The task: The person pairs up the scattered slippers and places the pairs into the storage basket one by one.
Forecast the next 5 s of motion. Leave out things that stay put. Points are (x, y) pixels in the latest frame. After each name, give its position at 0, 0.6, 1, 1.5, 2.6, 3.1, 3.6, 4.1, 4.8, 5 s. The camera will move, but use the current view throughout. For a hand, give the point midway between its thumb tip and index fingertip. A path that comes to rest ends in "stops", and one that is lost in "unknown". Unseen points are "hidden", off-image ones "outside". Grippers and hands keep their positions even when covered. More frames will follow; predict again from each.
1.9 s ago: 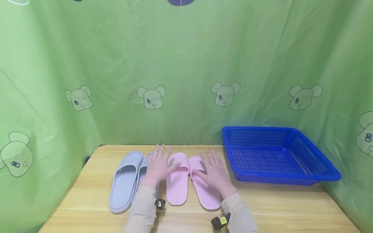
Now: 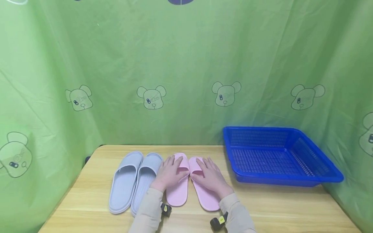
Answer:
pink slipper: (178, 180) (178, 181) (178, 182) (178, 182) (179, 178) (178, 176) (178, 174) (176, 172) (173, 169) (172, 169)
pink slipper: (205, 184) (205, 185) (205, 185) (205, 185) (204, 180) (203, 178) (201, 176) (200, 172) (201, 170) (201, 169)
left hand: (194, 163) (193, 162) (193, 162) (193, 163) (191, 158) (190, 157) (189, 155) (185, 153) (181, 151) (180, 150)
right hand: (203, 165) (204, 165) (204, 164) (205, 163) (206, 159) (207, 158) (207, 156) (208, 154) (210, 151) (210, 151)

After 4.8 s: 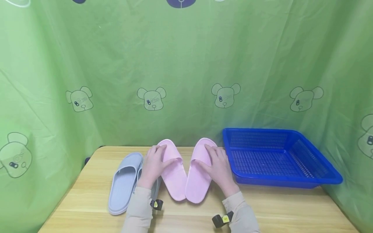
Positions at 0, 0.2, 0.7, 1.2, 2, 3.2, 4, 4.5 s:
pink slipper: (173, 170) (172, 170) (170, 169) (168, 167) (168, 167) (169, 166) (169, 164) (168, 163)
pink slipper: (200, 171) (201, 170) (202, 168) (203, 167) (204, 166) stops
left hand: (181, 152) (180, 151) (177, 150) (175, 149) (176, 150) (176, 150) (174, 151) (172, 151)
right hand: (209, 152) (210, 152) (212, 150) (215, 149) (218, 148) (221, 147) stops

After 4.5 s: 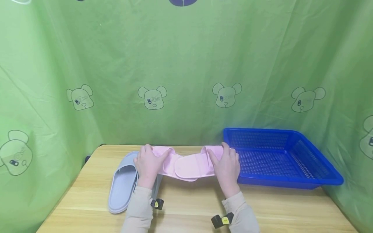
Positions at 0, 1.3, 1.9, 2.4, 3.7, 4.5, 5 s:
pink slipper: (205, 163) (200, 161) (197, 161) (195, 161) (188, 161) (186, 160) (185, 159)
right hand: (224, 146) (223, 146) (221, 148) (218, 149) (204, 154) stops

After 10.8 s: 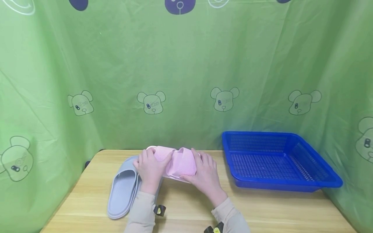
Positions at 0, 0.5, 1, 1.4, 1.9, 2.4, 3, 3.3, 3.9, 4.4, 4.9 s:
pink slipper: (169, 163) (172, 164) (171, 164) (171, 164) (172, 163) (174, 163) (175, 162) (176, 161) (183, 159) (187, 157) (192, 155)
pink slipper: (183, 164) (184, 166) (184, 166) (183, 166) (184, 166) (185, 165) (187, 164) (189, 164) (194, 162) (198, 159) (203, 157)
right hand: (195, 162) (192, 162) (192, 164) (193, 165) (195, 164) (197, 164) (199, 163) (200, 162) (205, 160) (209, 157) (214, 156)

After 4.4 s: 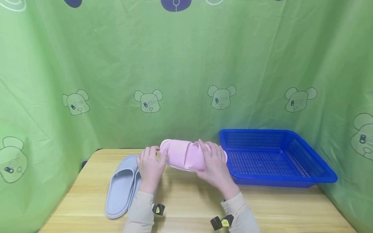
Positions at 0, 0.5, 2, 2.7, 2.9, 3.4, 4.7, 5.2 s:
pink slipper: (185, 155) (190, 153) (207, 147) (212, 147) (214, 147) (222, 148) (241, 146) (246, 147)
pink slipper: (196, 157) (201, 155) (218, 150) (223, 150) (225, 150) (234, 150) (253, 149) (258, 150)
left hand: (173, 149) (176, 150) (193, 158) (200, 161) (203, 162) (208, 165) (230, 174) (236, 175)
right hand: (207, 155) (212, 154) (228, 149) (233, 150) (235, 149) (244, 150) (263, 149) (268, 150)

